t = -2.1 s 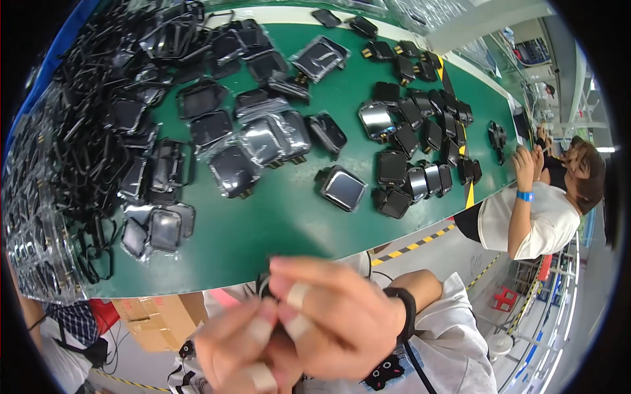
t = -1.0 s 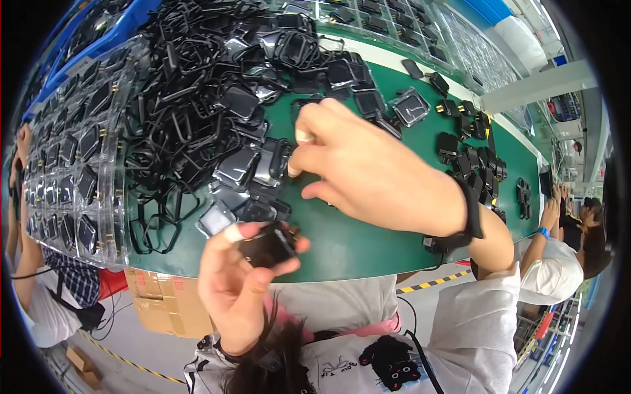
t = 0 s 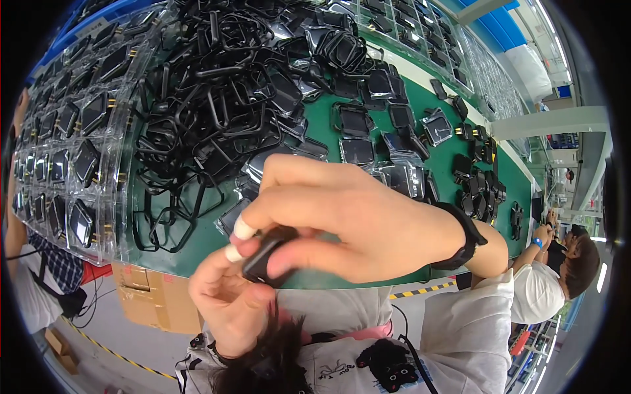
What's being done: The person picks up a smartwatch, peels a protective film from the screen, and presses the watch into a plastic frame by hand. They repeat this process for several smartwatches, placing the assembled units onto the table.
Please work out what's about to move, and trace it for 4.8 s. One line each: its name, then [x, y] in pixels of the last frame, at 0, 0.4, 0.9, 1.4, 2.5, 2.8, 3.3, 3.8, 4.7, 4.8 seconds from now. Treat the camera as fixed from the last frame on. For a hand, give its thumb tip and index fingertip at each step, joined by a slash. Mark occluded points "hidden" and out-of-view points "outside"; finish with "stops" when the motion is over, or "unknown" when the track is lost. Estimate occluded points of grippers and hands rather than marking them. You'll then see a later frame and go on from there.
black smartwatch body: [266, 256] [232, 250] [241, 244] [319, 232] [388, 249] [397, 271] [392, 279] [375, 263] [371, 220] [369, 226]
black smartwatch body: hidden hidden hidden hidden hidden hidden hidden [476, 229] [450, 253] [451, 249]
black plastic watch frame: [268, 255] [233, 248] [238, 241] [306, 230] [387, 249] [397, 271] [394, 279] hidden hidden hidden
dark screen cover with film: hidden hidden [285, 166] [385, 268] [386, 251] [397, 273] [393, 281] hidden hidden hidden
left hand: [270, 295]/[244, 232] [221, 271]/[201, 228] [225, 259]/[204, 223] [292, 252]/[267, 208] [376, 271]/[370, 221] [386, 268]/[381, 249] [394, 294]/[375, 265] [353, 268]/[351, 258] [355, 228]/[351, 217] [381, 254]/[378, 229]
right hand: [276, 257]/[254, 235] [276, 183]/[248, 171] [333, 150]/[316, 136] [409, 253]/[423, 271] [397, 261]/[408, 234] [405, 281]/[415, 249] [390, 284]/[400, 257] [381, 275]/[400, 260] [437, 273]/[447, 246] [433, 268]/[442, 237]

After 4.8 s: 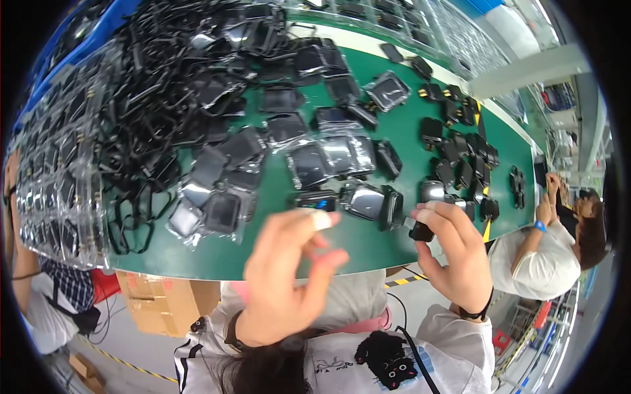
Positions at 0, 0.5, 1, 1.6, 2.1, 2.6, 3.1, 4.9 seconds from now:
black smartwatch body: [421, 229] [199, 240] [215, 246] [151, 248] [201, 243] [275, 247] [304, 239] [337, 260]
black plastic watch frame: hidden [221, 105] [238, 248] [160, 248] [207, 243] [273, 248] [302, 240] hidden
dark screen cover with film: hidden hidden hidden hidden [303, 338] [351, 296] [341, 287] [335, 268]
left hand: [330, 241]/[314, 213] [202, 257]/[186, 210] [250, 274]/[223, 216] [161, 269]/[135, 235] [206, 267]/[176, 224] [274, 275]/[243, 229] [300, 269]/[277, 220] [317, 263]/[309, 249]
right hand: [411, 252]/[414, 215] [240, 114]/[231, 98] [252, 253]/[238, 236] [233, 198]/[199, 188] [344, 337]/[342, 342] [381, 298]/[393, 303] [364, 282]/[377, 276] [332, 277]/[345, 258]

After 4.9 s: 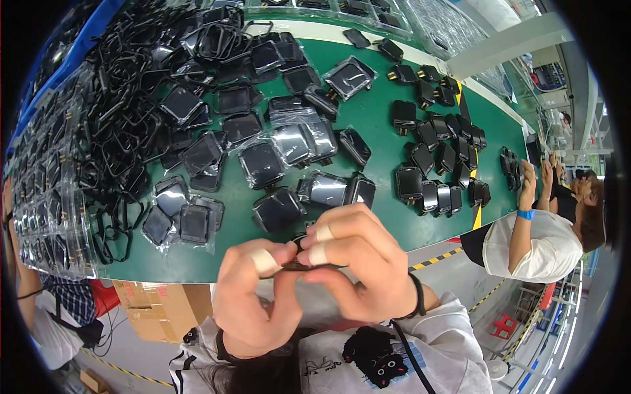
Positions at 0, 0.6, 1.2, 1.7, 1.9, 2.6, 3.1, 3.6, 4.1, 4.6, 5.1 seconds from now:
black smartwatch body: [304, 256] [275, 225] [277, 221] stops
black smartwatch body: [408, 182] [420, 184] [173, 245] [157, 208] [171, 215] [181, 246] [157, 231] [222, 235] [279, 274] [327, 272] [370, 214]
black plastic watch frame: hidden hidden [215, 74] [197, 84] [207, 240] [195, 247] [167, 231] [229, 235] [281, 274] [326, 272] hidden
dark screen cover with film: hidden hidden [203, 153] [203, 153] [203, 153] [192, 156] [183, 158] [227, 235] [279, 276] [327, 275] hidden
left hand: [289, 260]/[272, 246] [268, 238]/[248, 211] [183, 264]/[168, 219] [181, 238]/[160, 194] [202, 254]/[177, 194] [200, 268]/[181, 227] [166, 252]/[149, 213] [253, 263]/[207, 206] [277, 264]/[259, 247] [324, 281]/[310, 259] [361, 230]/[359, 205]
right hand: [303, 273]/[310, 253] [400, 203]/[415, 160] [217, 78]/[217, 63] [220, 108]/[210, 93] [223, 209]/[204, 192] [213, 199]/[194, 176] [231, 175]/[196, 168] [247, 239]/[223, 208] [290, 287]/[285, 251] [326, 292]/[335, 253] [419, 206]/[431, 179]

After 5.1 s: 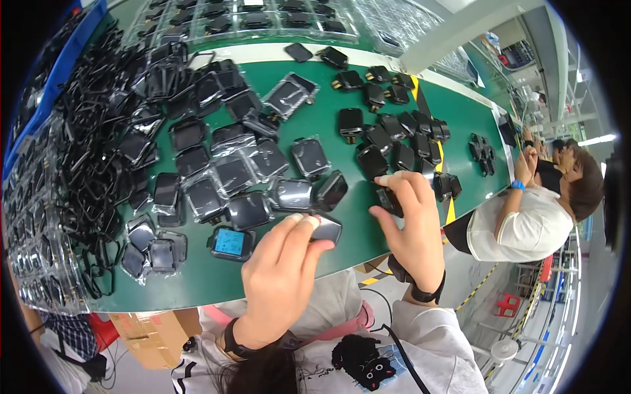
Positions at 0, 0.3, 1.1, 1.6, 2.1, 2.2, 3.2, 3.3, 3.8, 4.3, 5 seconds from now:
black smartwatch body: [390, 200] [279, 260] [150, 256] [175, 278] [140, 273] [139, 273] [223, 253] [226, 253] [232, 257] [244, 274] [264, 290]
black plastic watch frame: hidden hidden hidden [184, 276] [147, 272] [146, 272] [230, 253] [232, 253] [238, 256] [250, 273] [267, 289]
dark screen cover with film: hidden hidden hidden hidden [162, 208] [157, 209] [230, 265] [234, 261] [238, 258] [250, 275] [267, 291]
left hand: [319, 245]/[310, 222] [270, 282]/[265, 227] [153, 280]/[141, 235] [198, 294]/[170, 262] [153, 285]/[126, 262] [153, 285]/[125, 261] [241, 278]/[205, 238] [247, 280]/[211, 237] [260, 284]/[215, 238] [260, 281]/[228, 260] [282, 299]/[247, 271]
right hand: [379, 212]/[387, 183] [314, 255]/[303, 236] [175, 233]/[159, 216] [193, 258]/[171, 238] [191, 199]/[151, 190] [190, 203]/[150, 194] [258, 273]/[245, 251] [253, 265]/[240, 238] [257, 263]/[235, 232] [262, 287]/[251, 255] [269, 302]/[271, 268]

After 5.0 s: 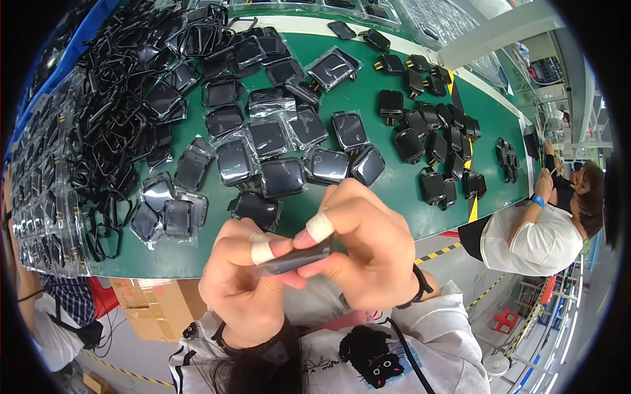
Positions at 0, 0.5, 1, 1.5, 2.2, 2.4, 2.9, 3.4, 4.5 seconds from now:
black smartwatch body: [296, 259] [335, 243] [378, 159] hidden hidden hidden hidden hidden [374, 159]
black smartwatch body: [432, 187] [432, 187] [437, 184] [191, 249] [165, 201] [184, 209] [196, 250] [120, 256] [202, 235]
black plastic watch frame: hidden hidden hidden hidden [165, 122] [169, 222] [194, 250] [119, 256] [202, 235]
dark screen cover with film: hidden hidden hidden hidden hidden hidden [142, 221] [141, 230] [237, 310]
left hand: [310, 272]/[277, 237] [328, 255]/[325, 219] [378, 221]/[369, 180] [195, 269]/[177, 232] [157, 222]/[149, 186] [157, 231]/[162, 182] [204, 275]/[180, 228] [117, 281]/[103, 255] [188, 259]/[168, 230]
right hand: [296, 274]/[305, 236] [342, 262]/[348, 240] [417, 201]/[427, 167] [193, 117]/[185, 99] [189, 133]/[186, 112] [210, 207]/[195, 195] [207, 246]/[193, 239] [176, 230]/[147, 218] [293, 319]/[258, 308]

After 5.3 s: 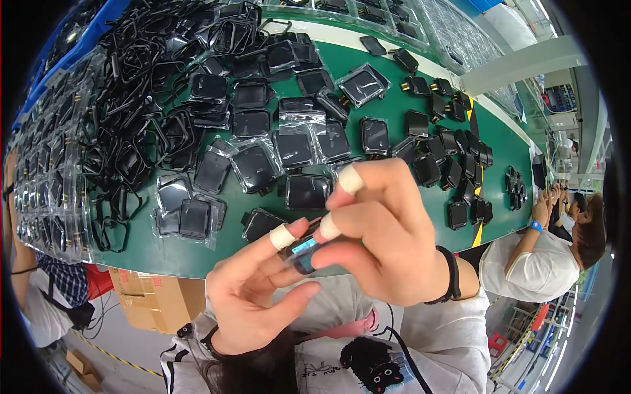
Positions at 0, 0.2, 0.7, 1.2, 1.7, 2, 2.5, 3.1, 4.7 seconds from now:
black smartwatch body: [308, 250] [310, 259] [318, 299] [319, 276] [330, 275] [326, 266] [321, 250] [338, 295] [340, 230]
black plastic watch frame: [308, 250] [310, 259] [317, 298] [318, 275] hidden hidden hidden hidden hidden
dark screen cover with film: [310, 256] [310, 261] [318, 300] [319, 277] hidden hidden hidden hidden hidden
left hand: [308, 288]/[291, 221] [306, 276]/[287, 229] [292, 281]/[299, 266] [313, 277]/[302, 257] [328, 275]/[311, 236] [330, 278]/[328, 255] [334, 294]/[324, 270] [330, 305]/[309, 285] [327, 237]/[320, 213]
right hand: [312, 262]/[317, 225] [313, 275]/[311, 233] [323, 312]/[326, 277] [327, 283]/[330, 262] [335, 289]/[349, 264] [340, 276]/[343, 252] [341, 269]/[335, 261] [353, 299]/[366, 274] [419, 194]/[431, 155]

